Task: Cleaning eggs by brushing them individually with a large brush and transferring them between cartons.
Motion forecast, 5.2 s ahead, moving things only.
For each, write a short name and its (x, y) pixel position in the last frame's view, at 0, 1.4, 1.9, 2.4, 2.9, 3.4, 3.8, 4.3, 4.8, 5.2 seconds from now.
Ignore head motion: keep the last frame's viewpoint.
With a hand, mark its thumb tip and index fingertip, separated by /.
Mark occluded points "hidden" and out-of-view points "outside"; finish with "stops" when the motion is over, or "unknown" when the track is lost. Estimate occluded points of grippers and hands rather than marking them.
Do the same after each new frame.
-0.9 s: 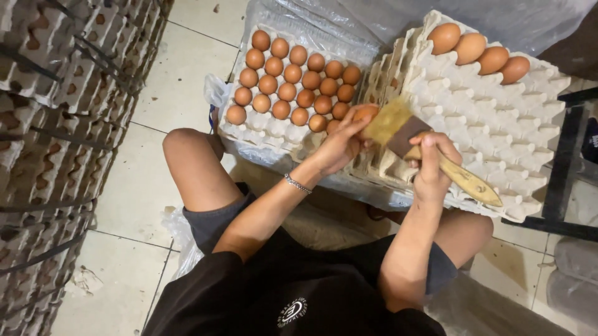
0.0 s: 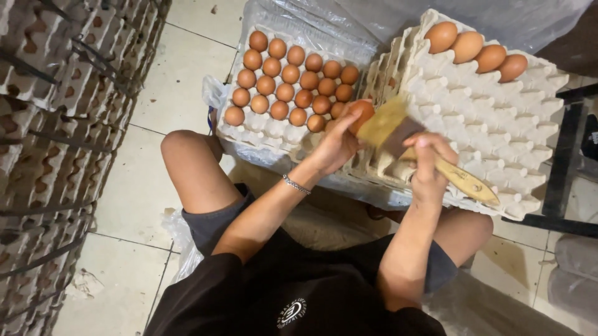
large wooden-handled brush: (422, 149) (417, 152) (421, 158) (425, 154) (426, 148) (423, 149) (425, 148) (419, 152) (422, 162) (420, 155)
left hand: (359, 110)/(366, 98) (361, 108)/(368, 98) (360, 110)/(363, 101) (365, 116)/(365, 99) (362, 106)/(372, 93) (360, 113)/(366, 107) (365, 113)/(353, 102) (360, 109)/(369, 100) (356, 109)/(369, 100) (352, 105)/(362, 95)
right hand: (421, 138)/(410, 144) (411, 141)/(400, 146) (414, 144)/(404, 151) (419, 138)/(411, 143) (431, 135)/(415, 139) (422, 139)/(408, 144) (430, 135)/(414, 141) (410, 137)/(399, 141) (405, 148)/(397, 154) (410, 141)/(401, 146)

